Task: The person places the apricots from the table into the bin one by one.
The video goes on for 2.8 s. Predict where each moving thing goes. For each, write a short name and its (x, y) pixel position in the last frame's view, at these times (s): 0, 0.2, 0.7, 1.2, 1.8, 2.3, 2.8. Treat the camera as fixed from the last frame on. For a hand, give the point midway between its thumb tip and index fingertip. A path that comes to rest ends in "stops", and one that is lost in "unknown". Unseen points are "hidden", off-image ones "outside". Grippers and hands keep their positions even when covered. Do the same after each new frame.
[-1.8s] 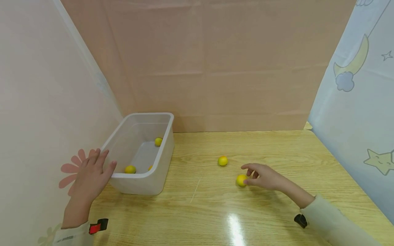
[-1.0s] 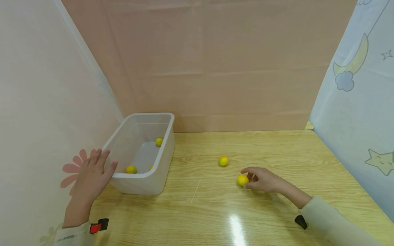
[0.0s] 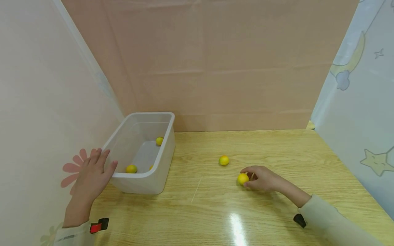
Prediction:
yellow apricot: (243, 179) (242, 178) (240, 173) (235, 168) (229, 159) (221, 154) (208, 150)
right hand: (246, 181) (245, 180) (244, 175) (239, 170) (233, 162) (223, 157) (211, 152)

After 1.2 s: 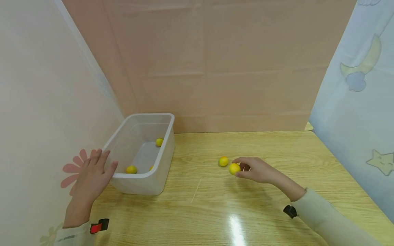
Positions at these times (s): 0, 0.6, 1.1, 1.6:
yellow apricot: (235, 169) (228, 160) (220, 155) (208, 151)
right hand: (238, 171) (232, 163) (223, 158) (210, 152)

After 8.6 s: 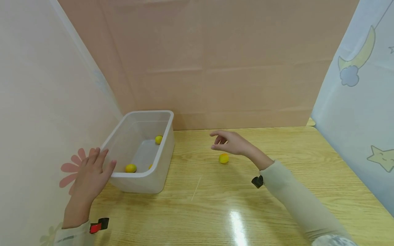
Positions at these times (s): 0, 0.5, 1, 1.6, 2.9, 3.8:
yellow apricot: (224, 159) (224, 159) (224, 159) (224, 159) (224, 157) (215, 150)
right hand: (213, 142) (222, 146) (227, 152) (228, 157) (226, 157) (218, 151)

